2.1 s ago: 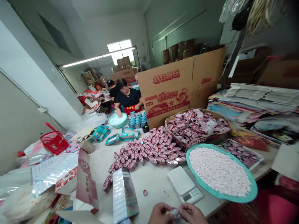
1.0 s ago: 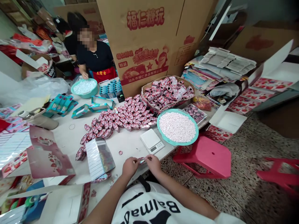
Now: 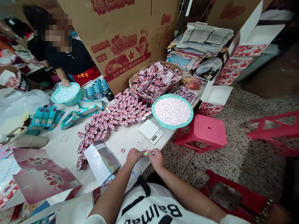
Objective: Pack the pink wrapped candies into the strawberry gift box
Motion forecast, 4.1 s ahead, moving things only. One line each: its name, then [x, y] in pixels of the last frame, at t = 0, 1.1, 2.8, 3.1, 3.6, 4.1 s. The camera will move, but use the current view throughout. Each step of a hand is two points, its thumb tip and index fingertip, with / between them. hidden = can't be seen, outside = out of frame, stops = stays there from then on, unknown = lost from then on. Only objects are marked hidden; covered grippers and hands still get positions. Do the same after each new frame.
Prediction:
holographic sticker sheet: [102, 162] [102, 162] [91, 164] [115, 138] [92, 123] [111, 140]
pink oval candy pack: [146, 153] [146, 158] [96, 198] hidden hidden hidden
left hand: [143, 154]/[142, 157] [142, 158]/[144, 154] [98, 184]/[83, 181] [105, 145]/[110, 143] [101, 148]/[88, 136] [98, 163]/[104, 155]
right hand: [150, 151]/[150, 153] [149, 157]/[148, 154] [117, 148]/[109, 151] [123, 132]/[116, 135] [104, 140]/[101, 138] [113, 149]/[103, 144]

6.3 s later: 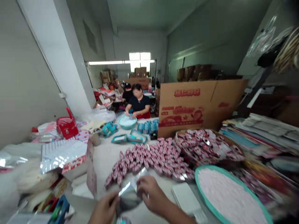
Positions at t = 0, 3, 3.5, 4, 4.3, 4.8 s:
holographic sticker sheet: [131, 192] hidden hidden [126, 180] stops
small holographic sticker strip: hidden hidden hidden outside outside [177, 214]
left hand: [120, 197]/[124, 193] [166, 185]/[167, 180] unknown

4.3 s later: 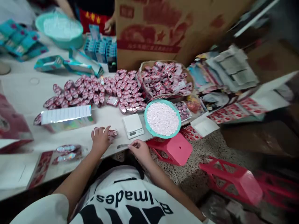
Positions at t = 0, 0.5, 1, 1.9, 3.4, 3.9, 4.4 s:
small holographic sticker strip: [123, 146] [117, 137] [113, 133] stops
left hand: [112, 139]/[110, 127] [115, 136]/[114, 138] [108, 132]/[110, 131] [108, 131]/[105, 128] [102, 142]/[100, 137] [111, 156]/[108, 157] [97, 150]/[92, 148]
right hand: [129, 146]/[131, 147] [120, 136]/[122, 136] [117, 132]/[117, 134] [116, 132]/[119, 129] [148, 132]/[147, 134] unknown

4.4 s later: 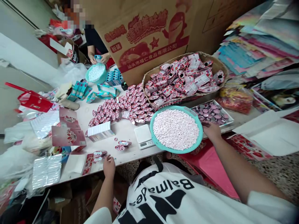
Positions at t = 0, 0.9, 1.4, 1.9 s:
holographic sticker sheet: [100, 131] [115, 137] [130, 143] [145, 145]
right hand: [201, 124]/[202, 120] outside [129, 163]/[124, 150] [155, 143]/[153, 141]

